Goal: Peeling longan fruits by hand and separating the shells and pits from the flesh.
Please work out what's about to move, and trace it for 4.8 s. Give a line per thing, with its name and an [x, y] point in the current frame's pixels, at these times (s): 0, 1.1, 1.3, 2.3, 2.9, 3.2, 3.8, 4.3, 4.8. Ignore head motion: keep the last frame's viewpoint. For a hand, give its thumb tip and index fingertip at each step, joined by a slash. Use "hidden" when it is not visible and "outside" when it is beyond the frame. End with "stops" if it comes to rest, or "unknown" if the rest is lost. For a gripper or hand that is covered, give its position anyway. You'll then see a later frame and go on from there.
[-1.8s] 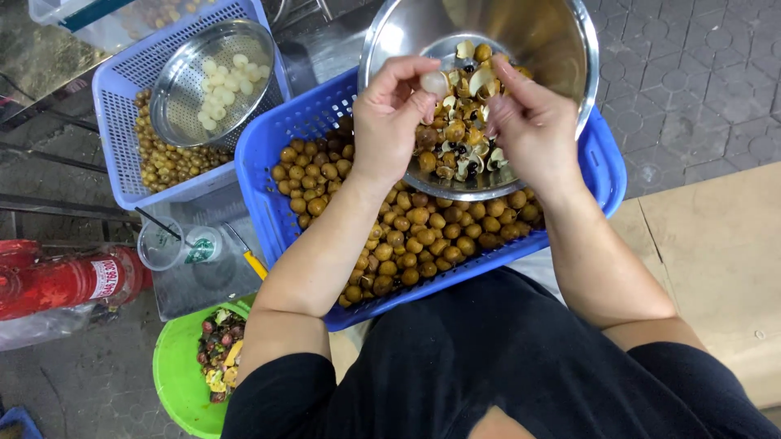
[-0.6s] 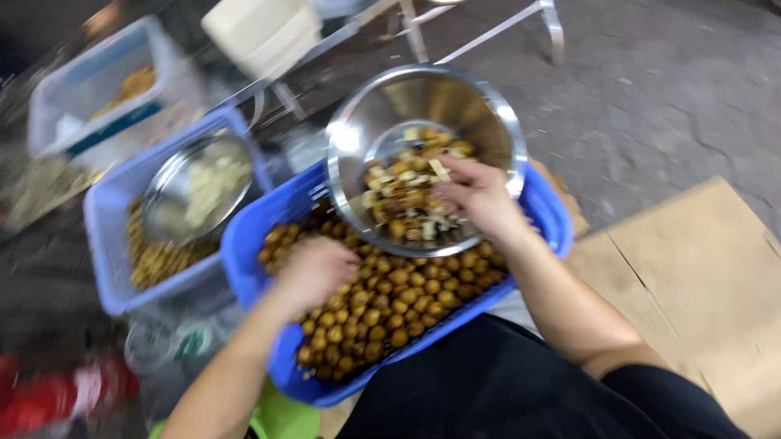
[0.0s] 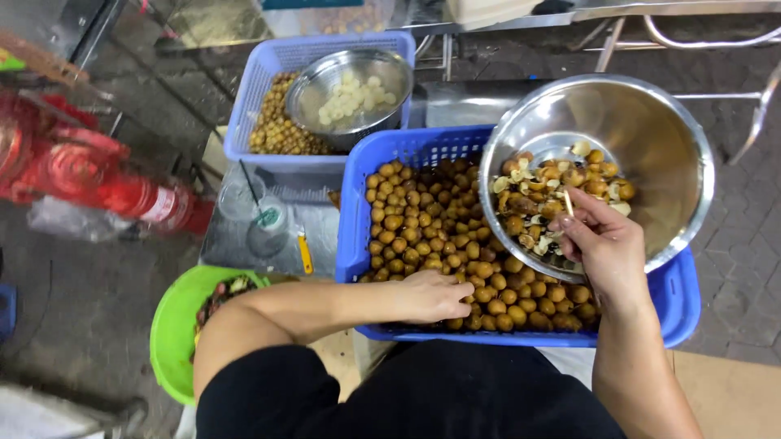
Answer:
small wooden-handled pitting tool: [569, 205] hidden hidden [571, 196] [577, 201] [566, 204] [569, 195] [675, 302] [664, 297]
longan fruit: hidden [579, 208] [576, 208] [553, 168] [559, 183] [555, 191] [559, 175] [557, 209] [547, 220]
left hand: [451, 315]/[452, 313] [577, 225]/[588, 196] [574, 224]/[589, 196] [550, 182]/[552, 156] [549, 185]/[564, 172] [550, 194]/[558, 193] [544, 182]/[558, 166] [541, 192]/[541, 199] [536, 218]/[544, 208]
right hand: [563, 220]/[565, 191] [576, 250]/[594, 214] [574, 250]/[586, 212] [571, 207]/[584, 169] [571, 215]/[585, 180] [564, 214]/[567, 186] [568, 208]/[567, 182] [579, 234]/[583, 218] [556, 244]/[571, 239]

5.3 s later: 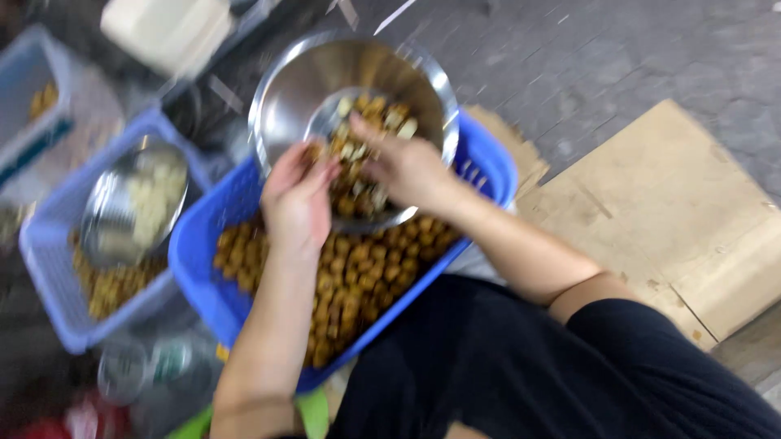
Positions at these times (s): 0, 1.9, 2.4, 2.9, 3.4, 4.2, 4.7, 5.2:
small wooden-handled pitting tool: hidden [345, 163] [334, 166] [332, 171] [300, 194] [341, 180] [341, 170] [341, 143]
longan fruit: hidden hidden hidden hidden [263, 184] [306, 170] [315, 169] [305, 172]
right hand: [360, 165]/[354, 124] [365, 172]/[338, 159] [352, 173]/[327, 159] [344, 178]/[322, 163] [311, 205]/[286, 177] [345, 190]/[328, 151] [344, 180]/[330, 153] [360, 153]/[349, 123]

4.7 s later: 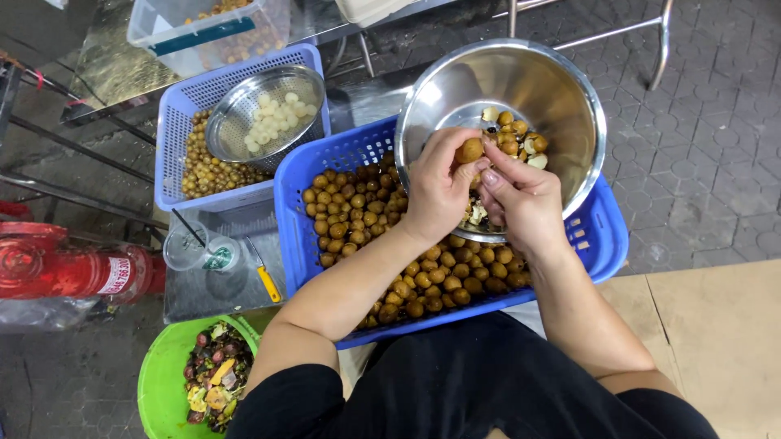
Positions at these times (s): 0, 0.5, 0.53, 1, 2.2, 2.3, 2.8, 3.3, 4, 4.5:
small wooden-handled pitting tool: [487, 163] [498, 139] [498, 147] [486, 168] hidden hidden [480, 156] [494, 147] [477, 173] [488, 156]
longan fruit: [470, 151] [462, 150] [462, 151] [468, 160] [472, 160] [479, 155] [464, 136] [471, 165] [459, 170] [458, 168]
left hand: [484, 160]/[480, 133] [454, 158]/[463, 137] [452, 155]/[462, 136] [468, 169]/[472, 152] [471, 164]/[475, 146] [468, 158]/[476, 141] [462, 150]/[465, 121] [464, 162]/[464, 118] [452, 167]/[454, 120] [465, 170]/[467, 168]
right hand: [485, 173]/[484, 143] [511, 157]/[515, 124] [503, 162]/[508, 126] [487, 174]/[484, 146] [482, 177]/[489, 178] [476, 174]/[488, 176] [484, 168]/[483, 129] [495, 157]/[493, 130] [478, 183]/[470, 154] [493, 160]/[487, 139]

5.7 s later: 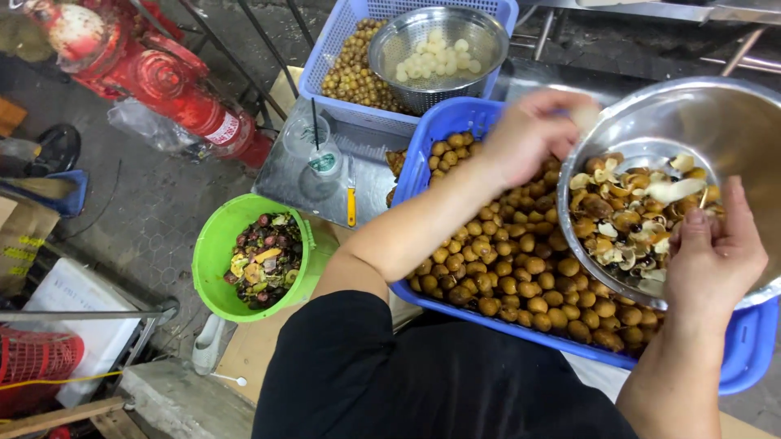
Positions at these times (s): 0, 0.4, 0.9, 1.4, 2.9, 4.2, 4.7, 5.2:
small wooden-handled pitting tool: [700, 198] [671, 204] [657, 198] [615, 198] [644, 186] [682, 294] [718, 297] hidden
longan fruit: hidden hidden hidden [533, 154] [612, 178] [591, 192] [601, 210] [600, 170]
left hand: [571, 124]/[586, 97] [501, 202]/[509, 195] [490, 274]/[496, 269] [527, 168]/[541, 140] [602, 183]/[623, 158] [591, 197]/[595, 189] [599, 210]/[603, 203] [600, 183]/[613, 159]
right hand: [696, 209]/[720, 181] [670, 221]/[690, 196] [653, 211]/[670, 182] [612, 215]/[624, 180] [640, 196]/[655, 167] [600, 216]/[606, 207] [605, 228]/[615, 223] [626, 225]/[646, 196]

